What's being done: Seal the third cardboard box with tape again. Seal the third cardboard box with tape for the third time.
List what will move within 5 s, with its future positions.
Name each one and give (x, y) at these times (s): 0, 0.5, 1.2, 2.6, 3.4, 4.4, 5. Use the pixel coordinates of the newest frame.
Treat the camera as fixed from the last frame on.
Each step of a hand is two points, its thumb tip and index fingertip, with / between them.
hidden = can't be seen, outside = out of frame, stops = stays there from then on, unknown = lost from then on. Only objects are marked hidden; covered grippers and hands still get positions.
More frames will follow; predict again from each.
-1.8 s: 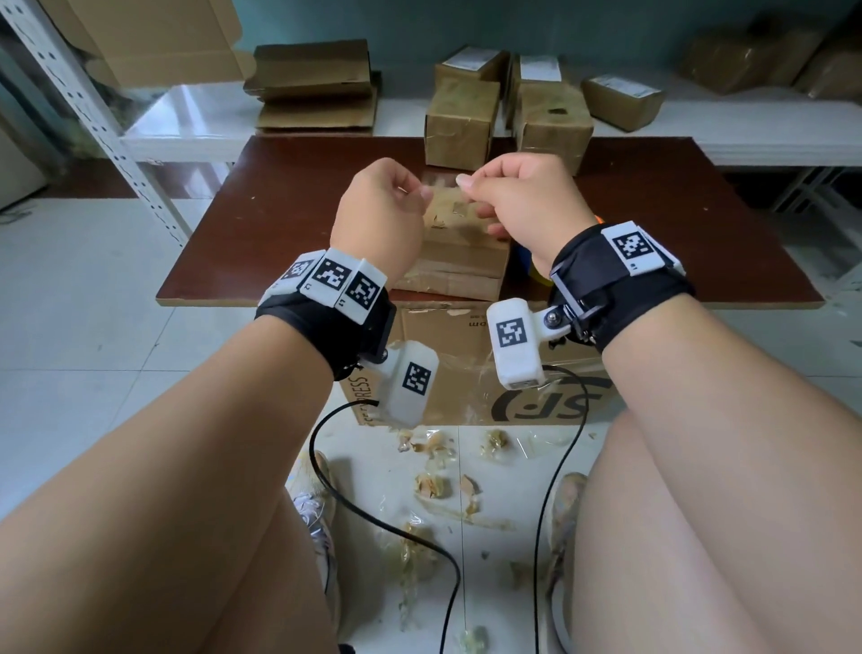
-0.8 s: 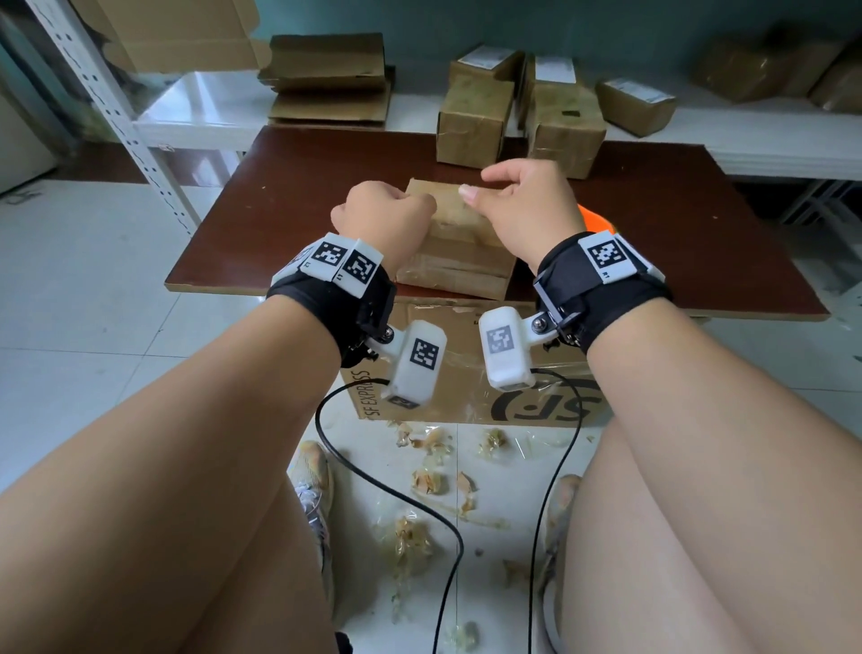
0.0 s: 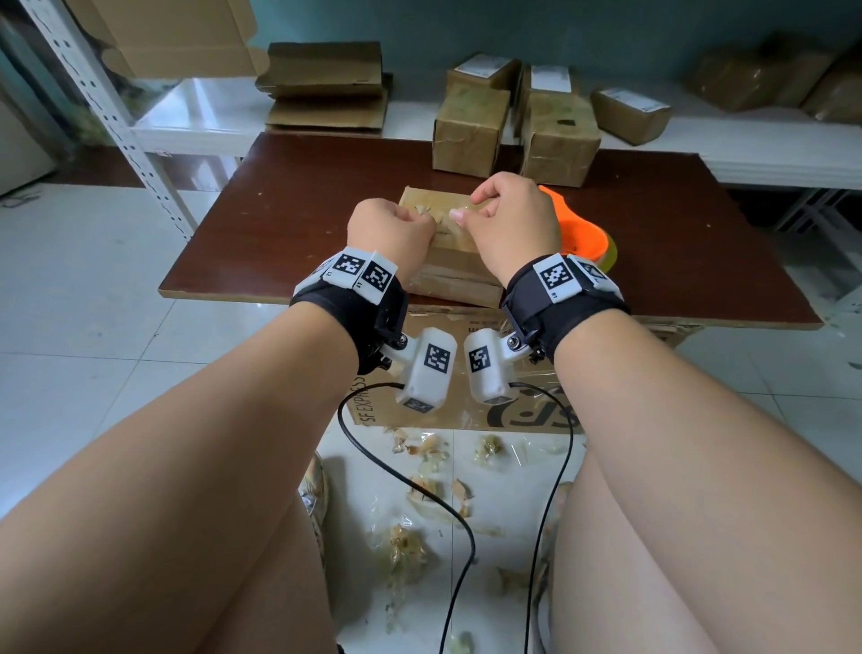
small taped cardboard box: (451, 247) (458, 222) (503, 155) (470, 231) (446, 254) stops
blue and orange tape dispenser: (578, 233) (578, 233) (578, 233) (578, 233) (562, 224) (479, 190) (483, 233)
left hand: (422, 216)/(420, 231) (405, 211)/(407, 208) (471, 164)/(424, 160) (452, 226)/(431, 228) (423, 188)/(415, 171) (373, 116)/(447, 154) (425, 193)/(438, 205)
right hand: (455, 207)/(473, 203) (506, 179)/(512, 166) (488, 156)/(557, 116) (484, 199)/(483, 212) (550, 213)/(572, 232) (490, 149)/(477, 199) (472, 229)/(534, 264)

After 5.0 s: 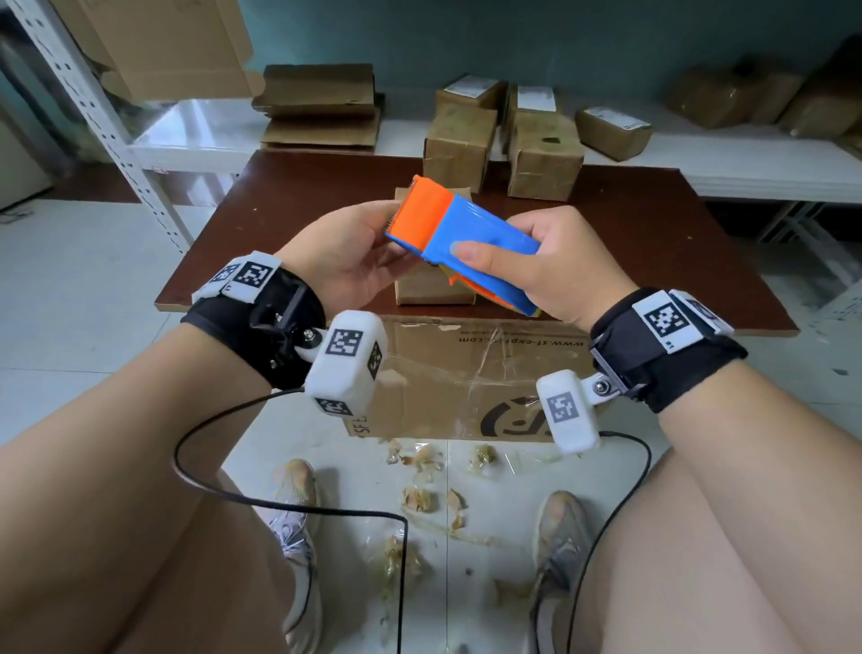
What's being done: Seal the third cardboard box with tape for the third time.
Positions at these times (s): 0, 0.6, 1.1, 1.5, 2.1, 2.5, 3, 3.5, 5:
small taped cardboard box: (431, 270) (431, 270) (431, 270) (431, 270) (431, 270) (431, 270) (431, 270) (433, 242) (446, 263)
blue and orange tape dispenser: (467, 247) (472, 259) (487, 272) (504, 288) (531, 234) (554, 232) (533, 248) (582, 251) (582, 251)
strip of clear tape: hidden hidden hidden (420, 236) (485, 209) (528, 189) (421, 202) (421, 196) (453, 198)
left hand: (414, 209)/(426, 221) (413, 220)/(424, 224) (427, 226)/(428, 232) (388, 210)/(396, 216) (482, 199)/(485, 195) (506, 187)/(510, 189) (383, 190)/(391, 196) (390, 185)/(398, 191) (444, 184)/(433, 173)
right hand: (457, 244)/(518, 276) (463, 264)/(525, 287) (480, 277)/(533, 299) (494, 288)/(566, 312) (511, 232)/(577, 268) (529, 212)/(575, 243) (522, 253)/(537, 231) (413, 271)/(427, 253) (473, 192)/(483, 204)

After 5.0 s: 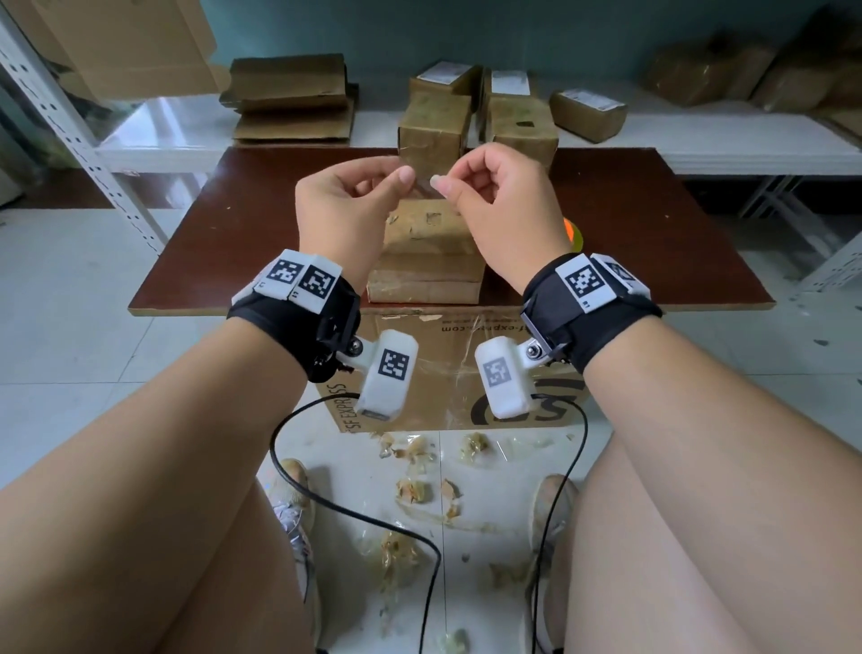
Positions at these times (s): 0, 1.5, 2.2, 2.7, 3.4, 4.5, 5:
strip of clear tape: (423, 185) (412, 220) (415, 227) stops
left hand: (412, 170)/(401, 160) (395, 207)/(386, 226) (404, 215)/(385, 235) (405, 220)/(386, 236) (395, 222)/(390, 233) stops
right hand: (442, 177)/(453, 189) (431, 206)/(457, 191) (434, 216)/(457, 194) stops

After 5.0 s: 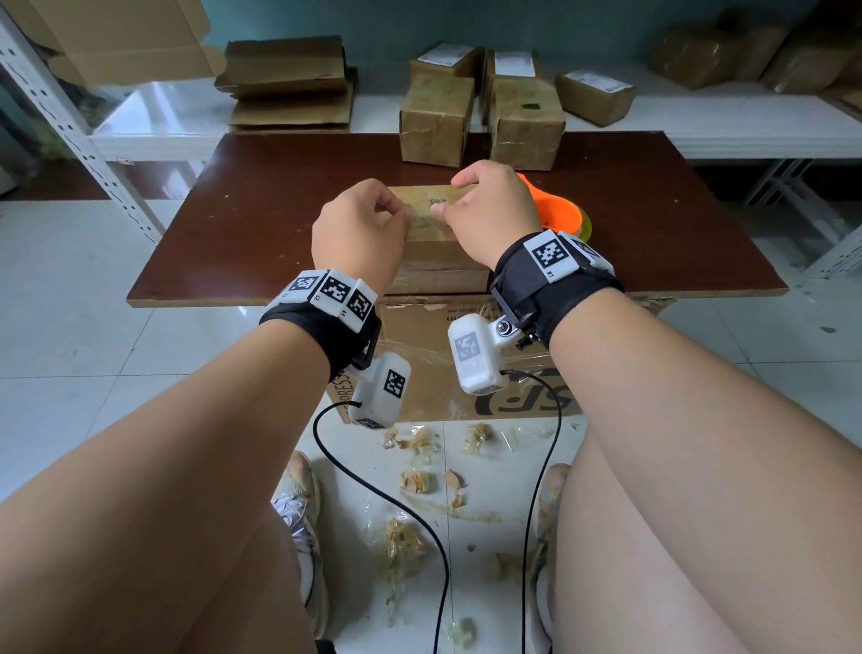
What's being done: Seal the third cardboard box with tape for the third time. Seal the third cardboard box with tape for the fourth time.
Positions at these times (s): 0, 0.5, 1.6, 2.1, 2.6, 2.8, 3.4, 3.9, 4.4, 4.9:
small taped cardboard box: (434, 241) (434, 241) (434, 241) (438, 130) (403, 108) (424, 127) (413, 223) (411, 236) stops
blue and orange tape dispenser: (556, 213) (556, 213) (556, 213) (556, 213) (556, 213) (556, 213) (512, 195) (561, 153) (478, 150) (489, 183)
left hand: (405, 205)/(397, 214) (412, 201)/(402, 215) (395, 200)/(381, 207) (384, 125)/(405, 125) (409, 123)/(364, 106) (403, 122)/(384, 103) (385, 192)/(370, 218) (379, 164)/(356, 147) (469, 125)/(473, 147) (409, 140)/(427, 159)
right hand: (436, 200)/(452, 184) (441, 199)/(447, 204) (448, 205)/(469, 185) (420, 153)/(527, 101) (501, 93)/(534, 69) (428, 143)/(507, 109) (479, 199)/(513, 196) (586, 151)/(566, 168) (489, 117)/(472, 166) (486, 181)/(531, 214)

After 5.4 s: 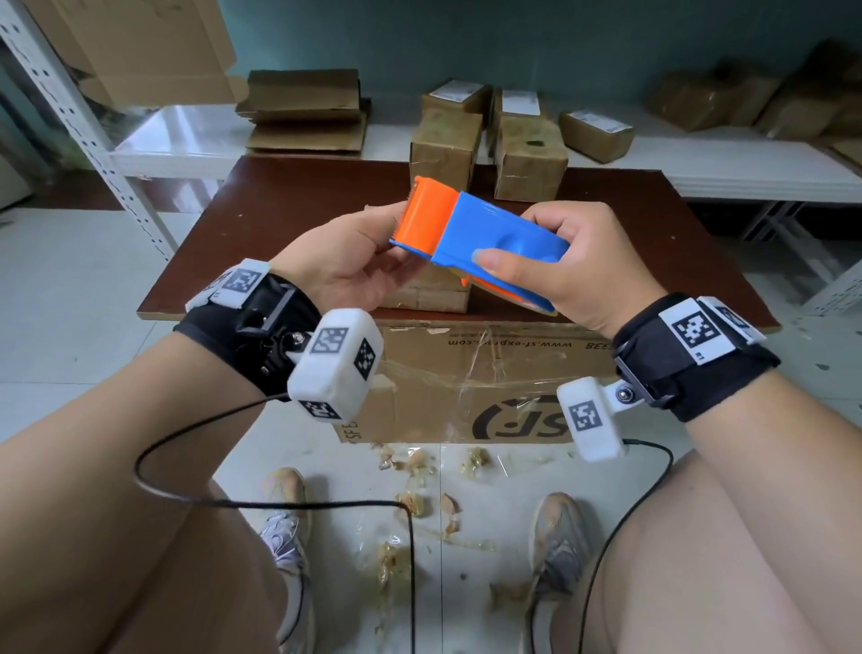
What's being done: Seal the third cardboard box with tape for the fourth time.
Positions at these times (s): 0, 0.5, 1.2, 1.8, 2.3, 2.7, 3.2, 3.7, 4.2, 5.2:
small taped cardboard box: (423, 276) (423, 276) (423, 276) (463, 274) (460, 272) (422, 266) stops
blue and orange tape dispenser: (478, 243) (475, 256) (519, 257) (558, 246) (553, 245) (541, 251) (504, 221) (563, 184) (509, 265) (549, 254)
strip of clear tape: hidden hidden (409, 221) (452, 230) (445, 217) (436, 199) (461, 195) (442, 202) (426, 208) (410, 193)
left hand: (421, 209)/(423, 216) (393, 213)/(401, 213) (376, 190)/(379, 196) (427, 211)/(430, 215) (419, 200)/(421, 203) (392, 168)/(399, 174) (451, 196)/(466, 195) (488, 157)/(487, 167) (393, 187)/(400, 191) (393, 177)/(395, 177)
right hand: (484, 250)/(511, 264) (473, 272)/(511, 278) (521, 260)/(555, 283) (548, 238)/(602, 272) (541, 241)/(589, 275) (524, 256)/(573, 278) (489, 230)/(551, 254) (544, 173)/(580, 219) (495, 240)/(529, 225) (416, 202)/(433, 195)

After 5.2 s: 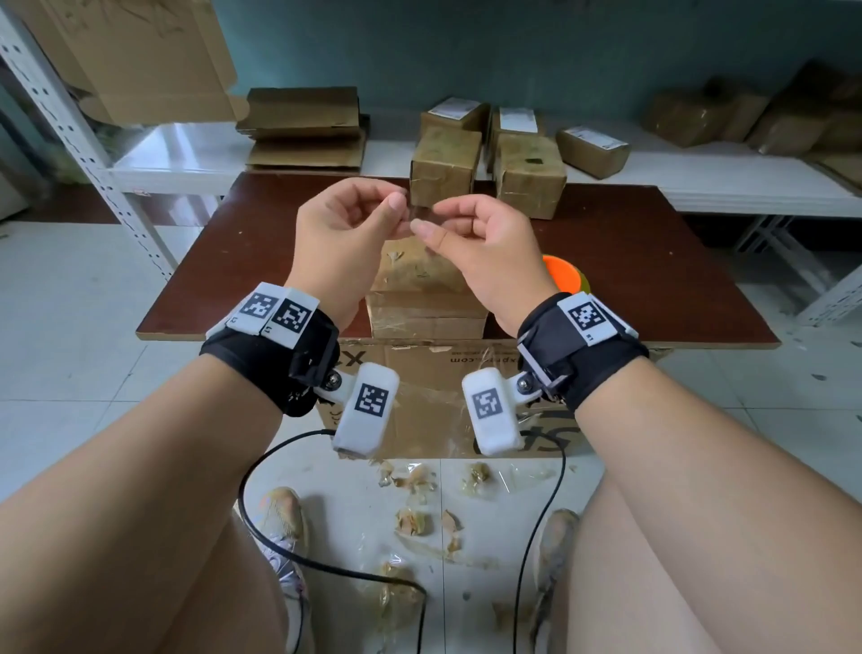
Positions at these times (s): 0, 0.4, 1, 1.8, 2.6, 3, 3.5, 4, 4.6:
small taped cardboard box: (426, 287) (426, 287) (426, 287) (426, 287) (411, 283) (404, 231) (433, 240) (434, 243) (412, 229)
strip of clear tape: (415, 216) (393, 204) (396, 199) (387, 229) (397, 250) hidden hidden hidden hidden
left hand: (398, 201)/(400, 201) (381, 199)/(346, 150) (370, 179)/(370, 178) (366, 228)/(362, 235) (369, 239)/(369, 276) (372, 180)/(362, 208) (391, 169)/(384, 185) (389, 177)/(390, 194) (377, 169)/(349, 200)
right hand: (421, 226)/(437, 217) (415, 215)/(424, 223) (410, 213)/(425, 195) (403, 218)/(424, 211) (424, 236)/(447, 204) (406, 210)/(433, 182) (449, 194)/(463, 177) (454, 187)/(463, 170) (450, 199)/(464, 177)

